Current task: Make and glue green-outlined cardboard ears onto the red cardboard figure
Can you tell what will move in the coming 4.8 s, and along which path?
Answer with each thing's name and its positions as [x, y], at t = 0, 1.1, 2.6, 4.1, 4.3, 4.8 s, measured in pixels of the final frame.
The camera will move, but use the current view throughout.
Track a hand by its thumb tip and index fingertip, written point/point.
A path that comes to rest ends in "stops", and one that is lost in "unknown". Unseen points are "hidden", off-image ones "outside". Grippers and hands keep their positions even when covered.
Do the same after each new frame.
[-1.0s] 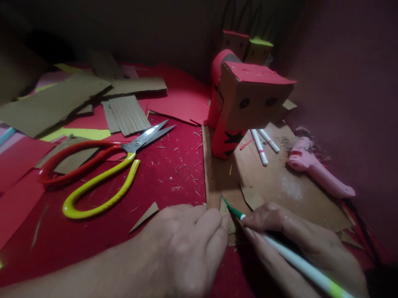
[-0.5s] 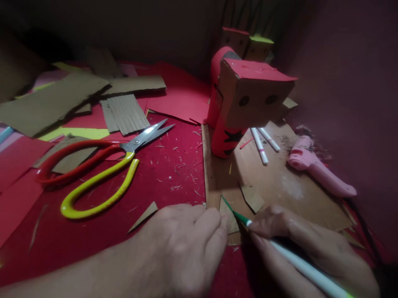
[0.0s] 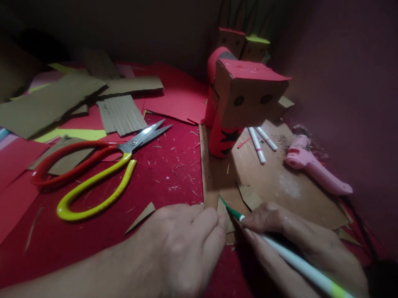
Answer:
white marker with green tip: [301, 264] [303, 267] [306, 266] [311, 275] [311, 270] [312, 272]
left hand: [219, 241]/[229, 224] [220, 240]/[223, 233] [222, 242]/[222, 236] stops
right hand: [253, 232]/[248, 238] [258, 238]/[258, 251] [262, 233]/[262, 251] [271, 244]/[273, 263] [266, 239]/[263, 253] [268, 240]/[268, 258]

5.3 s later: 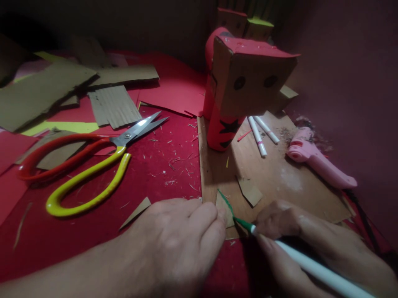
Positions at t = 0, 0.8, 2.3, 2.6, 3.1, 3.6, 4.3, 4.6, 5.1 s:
white marker with green tip: [312, 267] [312, 271] [305, 261] [305, 263] [306, 269] [307, 261] [301, 261] [303, 264] [302, 260]
left hand: [219, 236]/[220, 233] [217, 234]/[220, 232] [218, 237]/[220, 233] [218, 233]/[222, 228] [216, 231]/[220, 233] [215, 232]/[219, 233] [216, 232]/[220, 229] [218, 232]/[219, 235] [219, 229]/[222, 225]
right hand: [264, 230]/[267, 250] [266, 235]/[269, 257] [257, 226]/[257, 241] [257, 233]/[259, 248] [265, 240]/[265, 258] [265, 228]/[259, 244] [257, 230]/[255, 238] [262, 238]/[260, 249] [261, 234]/[257, 241]

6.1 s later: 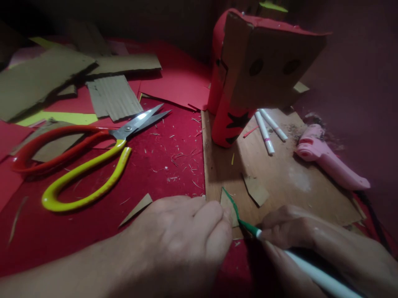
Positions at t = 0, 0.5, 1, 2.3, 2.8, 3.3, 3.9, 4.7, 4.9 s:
white marker with green tip: [316, 274] [315, 270] [314, 266] hidden [316, 275] [323, 267] [332, 257] [323, 259] [327, 261]

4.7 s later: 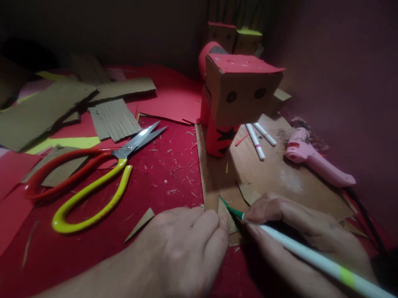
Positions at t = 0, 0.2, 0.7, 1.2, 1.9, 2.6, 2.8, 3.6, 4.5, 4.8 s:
white marker with green tip: [311, 256] [313, 257] [318, 257] [317, 259] [302, 238] [302, 242] [300, 240] [316, 256] [339, 238] [309, 216]
left hand: [220, 243]/[223, 235] [219, 240]/[223, 236] [219, 240]/[219, 243] [220, 239]/[223, 237] [218, 241]/[221, 245] [219, 243]/[219, 250] [219, 244]/[219, 252] [221, 244]/[222, 247] [214, 262]/[234, 226] [208, 255]/[232, 226]
right hand: [252, 223]/[255, 233] [254, 223]/[258, 235] [258, 222]/[261, 235] [258, 223]/[259, 239] [243, 216]/[241, 217] [242, 220]/[242, 218] [239, 217]/[240, 216] [255, 224]/[246, 219] [257, 212]/[243, 210] [245, 204]/[246, 210]

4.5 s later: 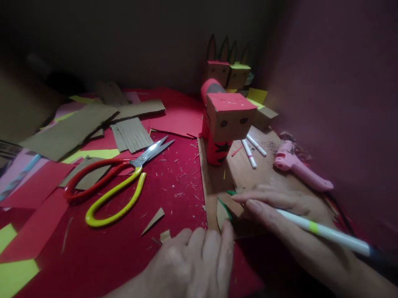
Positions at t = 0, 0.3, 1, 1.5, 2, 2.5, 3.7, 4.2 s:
white marker with green tip: [298, 221] [285, 209] [278, 222] [279, 223] [281, 224] [278, 221] stops
left hand: [214, 251]/[230, 223] [209, 247]/[229, 223] [223, 251]/[229, 223] [222, 250]/[229, 223] [221, 249]/[229, 224] [216, 251]/[228, 228] [222, 250]/[229, 225] [223, 249]/[229, 225]
right hand: [246, 207]/[235, 205] [238, 203]/[239, 208] [234, 205]/[236, 211] stops

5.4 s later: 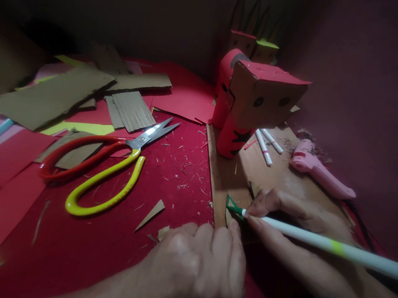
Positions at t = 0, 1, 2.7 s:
left hand: [229, 255]/[235, 225] [227, 256]/[236, 227] [224, 248]/[232, 231]

